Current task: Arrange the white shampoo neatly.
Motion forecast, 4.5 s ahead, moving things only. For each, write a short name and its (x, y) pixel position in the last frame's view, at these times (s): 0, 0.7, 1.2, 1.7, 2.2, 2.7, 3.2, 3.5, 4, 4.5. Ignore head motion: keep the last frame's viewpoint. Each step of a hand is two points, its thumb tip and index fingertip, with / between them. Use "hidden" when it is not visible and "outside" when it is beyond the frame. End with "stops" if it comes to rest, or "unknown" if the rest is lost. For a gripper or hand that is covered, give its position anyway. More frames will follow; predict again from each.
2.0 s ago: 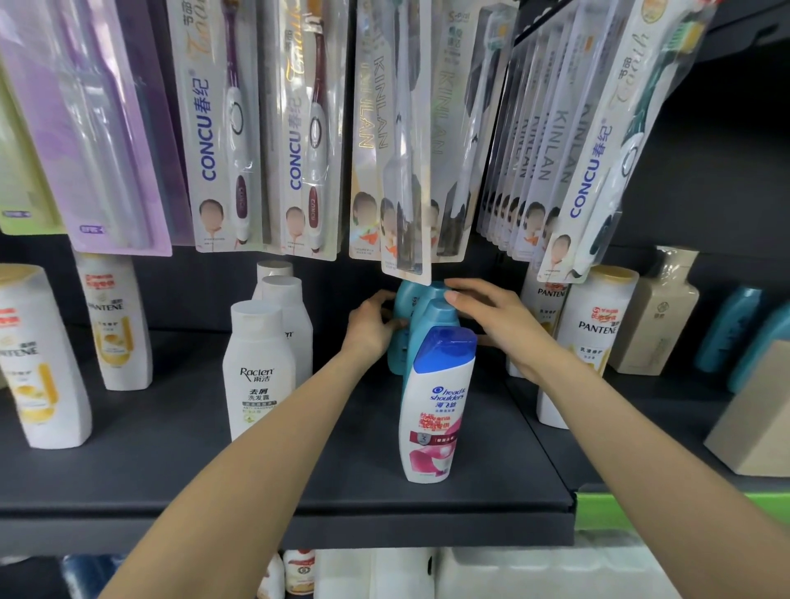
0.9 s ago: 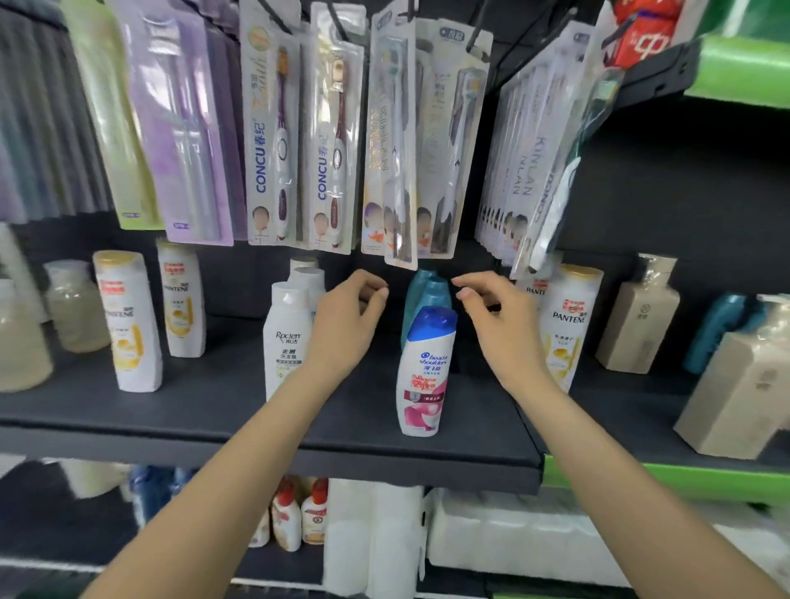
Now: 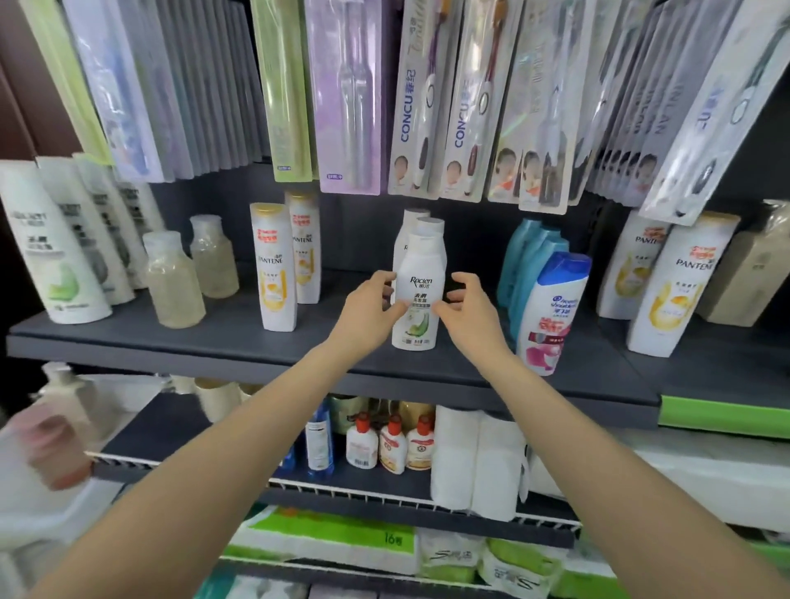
small white Rocien shampoo bottle: (418, 294) (414, 303) (349, 298) (341, 293) (358, 281) (365, 275) (405, 292) stops
small white Rocien shampoo bottle: (428, 228) (428, 228) (428, 228) (428, 228) (428, 228) (428, 228) (428, 228) (428, 228) (430, 230) (452, 280)
left hand: (407, 297)/(396, 272) (411, 335)/(395, 284) (310, 316)/(323, 302) (278, 279)/(305, 312) (328, 325)/(332, 283) (347, 329)/(339, 289) (399, 288)/(397, 246) (407, 287)/(408, 248) (412, 256)/(418, 224) (410, 259)/(418, 232)
right hand: (433, 298)/(449, 272) (419, 285)/(421, 297) (369, 267)/(369, 269) (360, 256)/(367, 264) (367, 256)/(369, 263) (368, 261)/(378, 243) (403, 276)/(409, 247) (415, 281)/(421, 258) (436, 239)/(442, 225) (444, 252)/(450, 242)

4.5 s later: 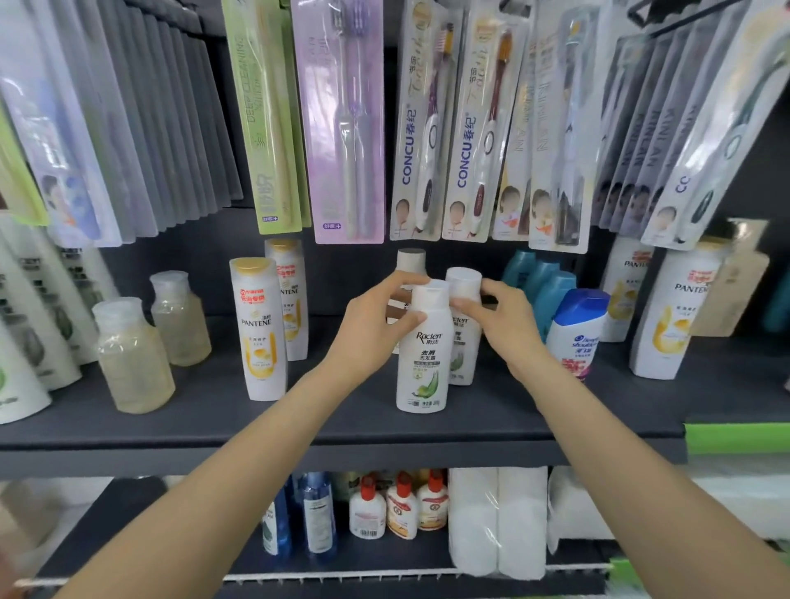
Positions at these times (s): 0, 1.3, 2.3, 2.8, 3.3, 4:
small white Rocien shampoo bottle: (425, 348) (406, 380) (406, 380) (406, 380) (418, 352) (421, 348)
small white Rocien shampoo bottle: (464, 326) (323, 354) (225, 377) (257, 363) (292, 338) (374, 311)
left hand: (423, 311)/(429, 281) (351, 384)/(344, 306) (298, 366)/(313, 325) (329, 336)/(332, 303) (354, 333)/(338, 302) (405, 325)/(393, 303)
right hand: (453, 297)/(455, 284) (387, 279)/(377, 282) (301, 296)/(319, 301) (354, 299)/(355, 279) (415, 278)/(414, 253) (428, 289)/(424, 285)

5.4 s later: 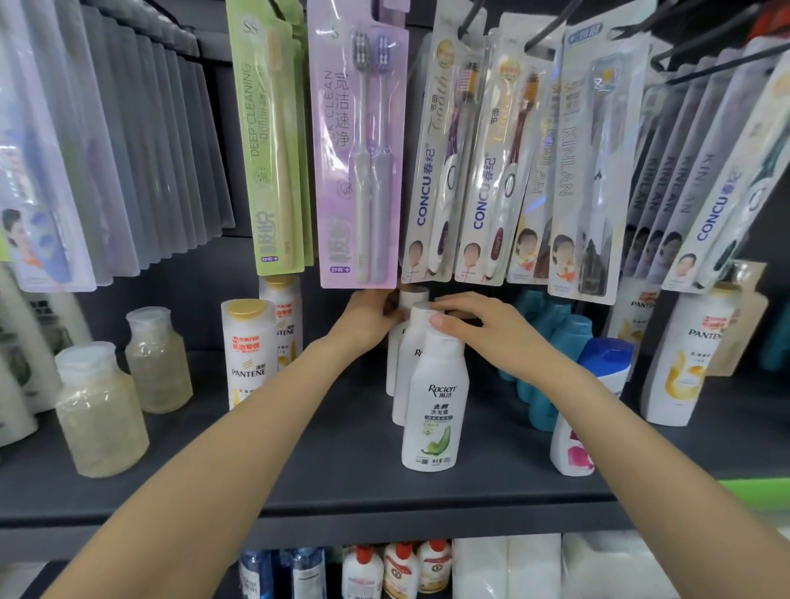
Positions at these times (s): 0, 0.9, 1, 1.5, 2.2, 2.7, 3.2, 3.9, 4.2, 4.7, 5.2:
small white Rocien shampoo bottle: (404, 329) (298, 475) (265, 529) hidden outside outside (245, 543) (306, 467) (323, 422) (349, 368) (375, 352)
left hand: (410, 310)/(411, 288) (358, 349)/(352, 323) (356, 355)/(349, 328) (340, 355)/(330, 307) (356, 524)/(314, 391) (308, 491)/(329, 462) (305, 459)/(320, 412) (347, 404)/(341, 345) (362, 391)/(342, 345) (368, 364)/(345, 331) (385, 352)/(368, 326)
right hand: (432, 315)/(425, 301) (399, 319)/(391, 307) (394, 331)/(383, 316) (342, 405)/(354, 373) (346, 391)/(365, 399) (335, 390)/(346, 381) (335, 384)/(357, 384) (357, 369)/(351, 333) (391, 343)/(389, 310) (428, 315)/(418, 301) (432, 315)/(414, 301)

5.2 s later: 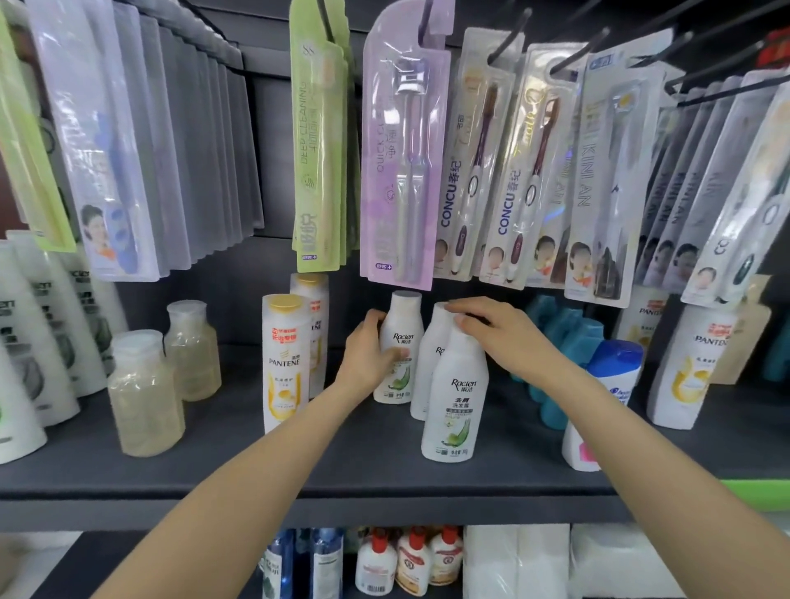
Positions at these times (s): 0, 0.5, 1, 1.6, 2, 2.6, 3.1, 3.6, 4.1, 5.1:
small white Rocien shampoo bottle: (400, 347) (410, 343) (420, 330) (407, 330) stops
white and gold Pantene bottle: (285, 363) (285, 363) (285, 363) (285, 363) (283, 369) (292, 369) (261, 406) (260, 404) (258, 412) (287, 382)
left hand: (406, 349)/(391, 324) (402, 345)/(398, 322) (410, 340)/(408, 321) (368, 338)/(363, 324) (277, 364)/(266, 318) (292, 439)/(267, 337) (249, 461)/(252, 387) (230, 446)/(247, 404) (220, 444)/(247, 409) (263, 385)/(271, 339)
right hand: (455, 313)/(438, 301) (453, 314)/(441, 301) (454, 314)/(442, 302) (382, 330)/(373, 318) (292, 346)/(296, 325) (295, 333)/(316, 341) (285, 363)/(282, 352) (279, 357)/(293, 355) (291, 358)/(294, 369) (279, 367)/(294, 327)

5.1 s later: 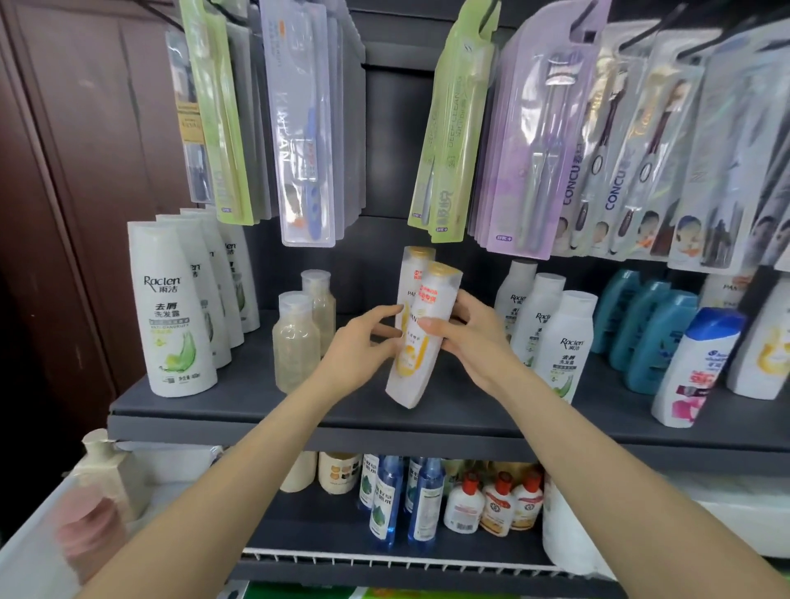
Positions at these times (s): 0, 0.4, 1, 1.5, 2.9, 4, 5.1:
white and gold Pantene bottle: (423, 336) (416, 332) (421, 331) (426, 330) (438, 318) stops
white and gold Pantene bottle: (412, 282) (412, 282) (412, 282) (420, 262) (471, 374) (468, 372) (475, 345)
left hand: (404, 338)/(404, 301) (395, 321)/(402, 291) (410, 302)/(404, 271) (428, 302)/(430, 269) (490, 365)/(474, 310) (467, 387)/(486, 365) (492, 372)/(470, 312)
right hand: (418, 323)/(426, 291) (412, 322)/(412, 293) (436, 288)/(424, 283) (424, 271)/(422, 246) (489, 301)/(505, 282) (514, 326)/(506, 320) (488, 313)/(493, 285)

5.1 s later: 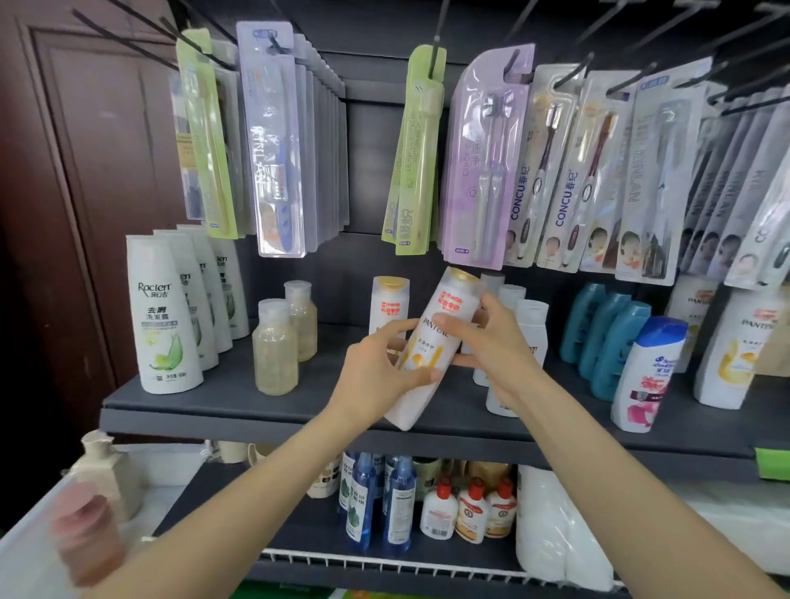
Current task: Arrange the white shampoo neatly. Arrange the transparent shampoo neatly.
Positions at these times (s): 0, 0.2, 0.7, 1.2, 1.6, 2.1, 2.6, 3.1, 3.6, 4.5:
white and gold Pantene bottle: (389, 315) (389, 315) (387, 334) stops
white and gold Pantene bottle: (433, 348) (433, 341) (430, 332) (409, 314) (400, 307) (401, 305) (396, 300) stops
transparent shampoo bottle: (275, 348) (275, 348) (275, 348) (275, 348) (275, 348) (275, 348) (275, 348) (279, 348) (275, 332) (278, 346)
left hand: (439, 369)/(422, 316) (423, 350)/(409, 308) (391, 305)/(390, 270) (392, 305)/(391, 279) (391, 305)/(389, 279) (390, 301)/(380, 268) (297, 316)/(297, 305) (253, 350)/(264, 321) (262, 353)/(257, 322) (243, 380)/(243, 319)
right hand: (436, 316)/(444, 292) (436, 315)/(449, 286) (425, 316)/(435, 290) (402, 300)/(407, 280) (394, 294)/(396, 275) (412, 301)/(413, 284) (363, 335)/(350, 327) (251, 342)/(281, 318) (279, 318)/(274, 311) (295, 316)/(290, 313)

